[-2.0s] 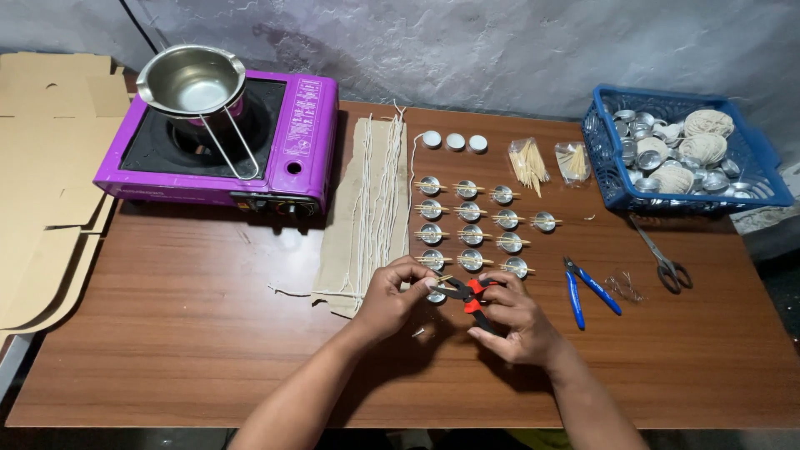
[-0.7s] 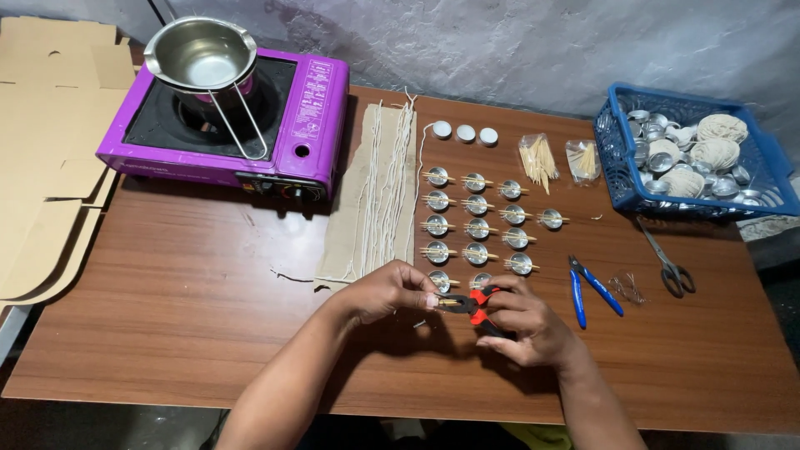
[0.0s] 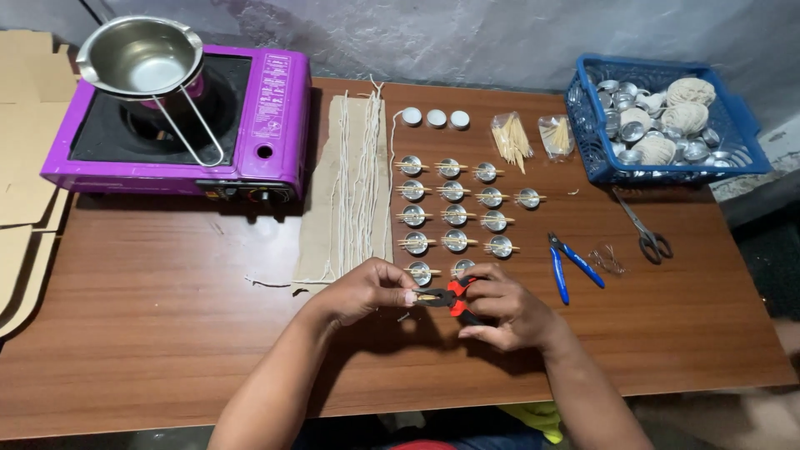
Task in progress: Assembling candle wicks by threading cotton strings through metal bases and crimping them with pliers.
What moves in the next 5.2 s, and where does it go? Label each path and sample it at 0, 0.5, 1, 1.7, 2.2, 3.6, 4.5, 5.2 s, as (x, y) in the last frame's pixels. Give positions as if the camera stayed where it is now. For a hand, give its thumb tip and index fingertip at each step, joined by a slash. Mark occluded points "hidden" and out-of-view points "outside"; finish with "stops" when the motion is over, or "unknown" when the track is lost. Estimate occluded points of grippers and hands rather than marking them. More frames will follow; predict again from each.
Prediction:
wooden toothpick wick holder: (422, 297) (423, 295) (423, 295) (423, 293) (423, 291) (425, 292) (429, 272) (420, 257)
left hand: (420, 301)/(419, 301) (420, 303)/(418, 303) (419, 299)/(417, 300) (421, 298)/(420, 299) (421, 296)/(419, 296) (422, 298)/(421, 299) (432, 288)/(434, 289) (422, 259)/(421, 256)

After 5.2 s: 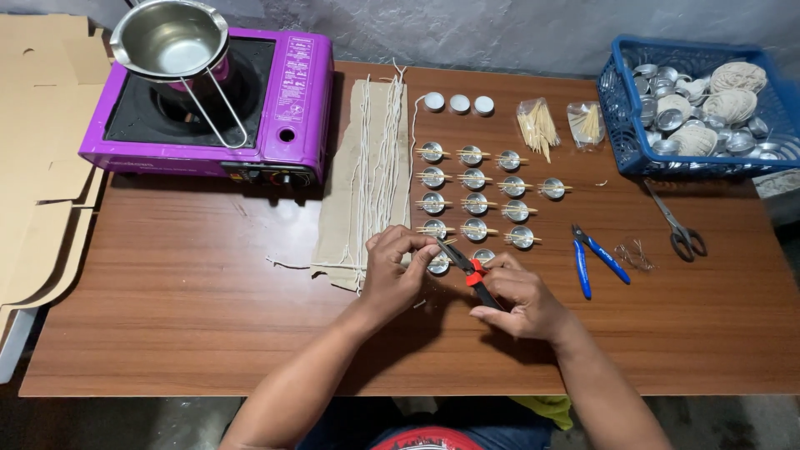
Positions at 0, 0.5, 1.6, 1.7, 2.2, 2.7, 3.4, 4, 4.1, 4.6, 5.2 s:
red and black needle-nose pliers: (475, 274) (475, 275) (477, 273) (475, 273) (477, 275) (479, 275) (478, 276) (476, 277) (477, 277) (482, 273) (622, 223)
right hand: (471, 313)/(486, 307) (470, 315)/(489, 309) (474, 307)/(492, 304) (472, 306)/(489, 303) (474, 310)/(493, 305) (476, 308)/(493, 304) (475, 311)/(492, 307) (470, 314)/(492, 309) (472, 310)/(490, 306) (480, 306)/(494, 305) (607, 235)/(626, 251)

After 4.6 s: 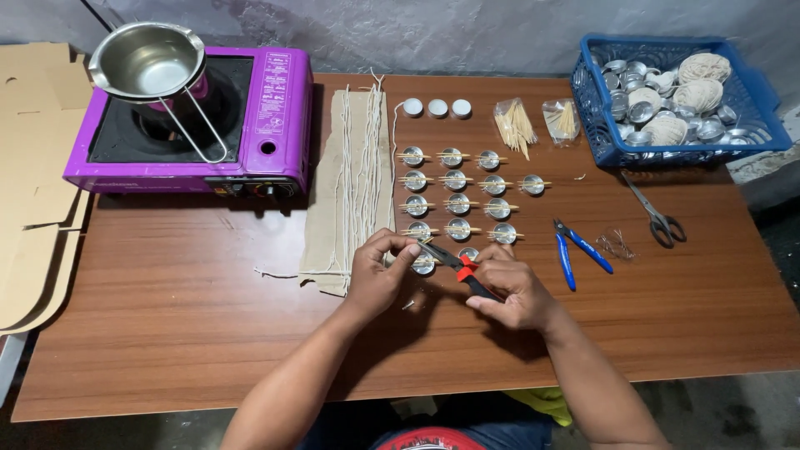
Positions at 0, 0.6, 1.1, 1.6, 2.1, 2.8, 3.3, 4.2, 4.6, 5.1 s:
red and black needle-nose pliers: (466, 269) (602, 213) (650, 231) stops
wooden toothpick wick holder: (416, 243) (419, 237) (421, 241) (427, 241) (426, 240) (434, 249) (443, 273) (429, 275) (436, 268) (445, 265)
left hand: (418, 247)/(418, 244) (419, 245)/(419, 238) (421, 247)/(422, 243) (423, 249)/(423, 245) (423, 250)/(421, 240) (433, 272)/(436, 260) (438, 292)/(443, 285) (417, 274)/(421, 270) (422, 271)/(426, 258) (438, 259)/(430, 238)
right hand: (468, 302)/(482, 300) (589, 225)/(609, 240) (650, 243)/(657, 258) (637, 249)/(651, 260) (502, 282)/(487, 275) (495, 273)/(485, 265) (454, 272)/(450, 266) (435, 279)/(435, 271) (449, 269)/(447, 265) (456, 271)/(452, 266)

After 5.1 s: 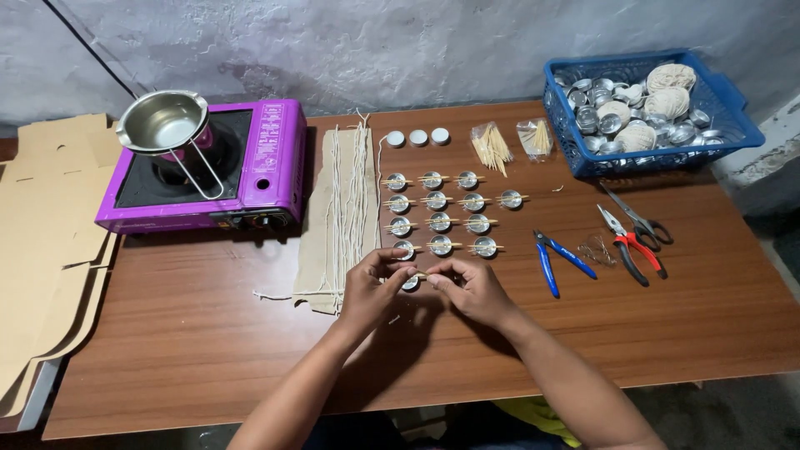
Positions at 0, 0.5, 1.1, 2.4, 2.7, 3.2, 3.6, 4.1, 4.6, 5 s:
wooden toothpick wick holder: (421, 276) (431, 280) (429, 271) (427, 280) (423, 284) (423, 290) (426, 294) (425, 302) (423, 306) (420, 309)
short white wick piece: (394, 320) (394, 320) (396, 319) (414, 276) (412, 280) (416, 288) (418, 291) (424, 302) (424, 307) (426, 310)
left hand: (413, 271)/(406, 253) (406, 305)/(403, 290) (380, 327)/(385, 328) (409, 279)/(415, 274) (408, 278)/(414, 274) (411, 283)/(417, 279) (412, 292)/(412, 274) (416, 302)/(413, 281) (417, 306)/(405, 287) (419, 308)/(405, 292)
right hand: (432, 282)/(429, 277) (433, 284)/(430, 280) (441, 277)/(436, 274) (438, 286)/(438, 287) (434, 291)/(433, 291) (434, 294)/(432, 293) (435, 297)/(433, 296) (431, 302)/(429, 302) (430, 307)/(430, 305) (429, 308)/(427, 305)

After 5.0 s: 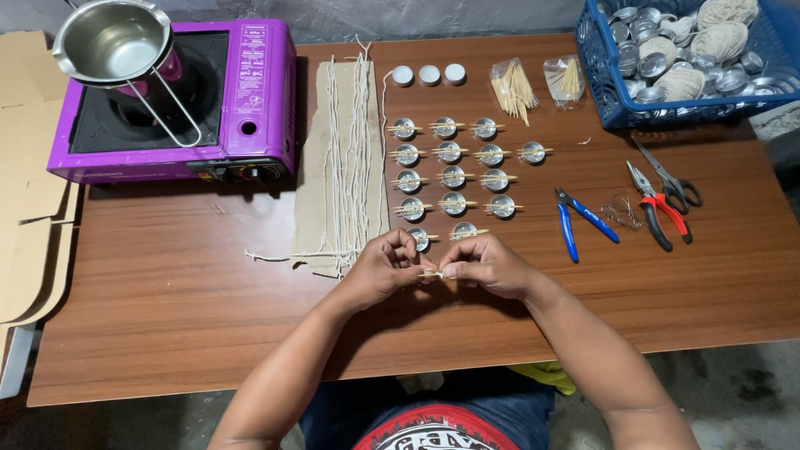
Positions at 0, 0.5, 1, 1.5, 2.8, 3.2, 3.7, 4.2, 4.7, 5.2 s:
wooden toothpick wick holder: (432, 274) (433, 273) (432, 263) (434, 254) (432, 255) (430, 258) (428, 261) (428, 260) (432, 257) (429, 254)
short white wick piece: (439, 275) (441, 273) (439, 265) (433, 255) (427, 256) (427, 259) (427, 261) (428, 260) (429, 257) (433, 255)
left hand: (432, 273)/(415, 256) (433, 274)/(418, 256) (428, 261)/(426, 245) (422, 256)/(426, 249) (422, 262)/(421, 255) (423, 265)/(418, 259) (426, 269)/(421, 263) (428, 266)/(421, 261) (424, 263)/(420, 259) (421, 260)/(421, 252)
right hand: (442, 273)/(439, 269) (442, 273)/(440, 271) (444, 265)/(440, 263) (449, 262)/(444, 251) (442, 255)/(439, 252) (442, 260)/(439, 257) (442, 261)/(438, 258) (441, 262)/(437, 259) (440, 259)/(437, 254) (444, 254)/(439, 250)

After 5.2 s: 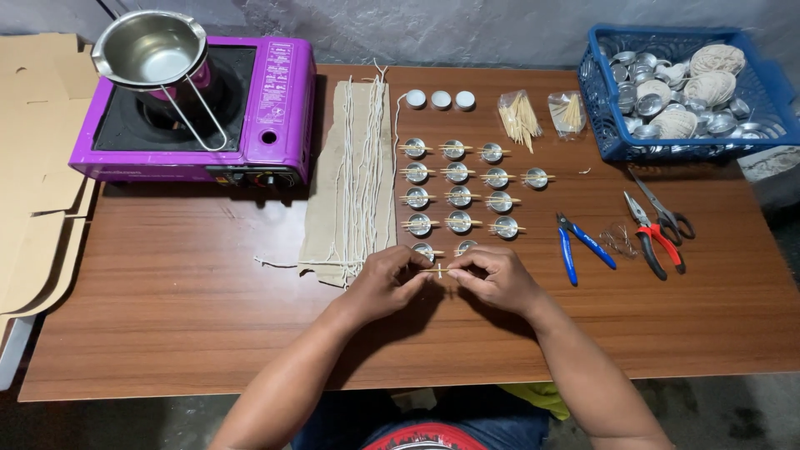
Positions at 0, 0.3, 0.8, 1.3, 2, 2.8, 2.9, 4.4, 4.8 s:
wooden toothpick wick holder: (436, 270) (440, 271) (441, 267) (442, 265) (447, 263) (446, 261) (445, 263) (439, 263) (434, 253)
short white wick piece: (440, 271) (439, 271) (439, 267) (439, 268) (444, 264) (443, 262) (442, 263) (432, 262) (426, 254)
left hand: (429, 275)/(429, 268) (434, 274)/(436, 269) (431, 271)/(433, 267) (432, 269)/(435, 265) (430, 270)/(437, 264) (430, 267)/(435, 260) (430, 268)/(434, 261) (426, 266)/(430, 261) (422, 256)/(427, 249)
right hand: (451, 271)/(446, 267) (451, 273)/(448, 268) (454, 269)/(450, 266) (455, 267)/(452, 265) (463, 263)/(460, 262) (462, 266)/(460, 263) (461, 266)/(458, 264) (468, 261)/(464, 259) (594, 163)/(592, 151)

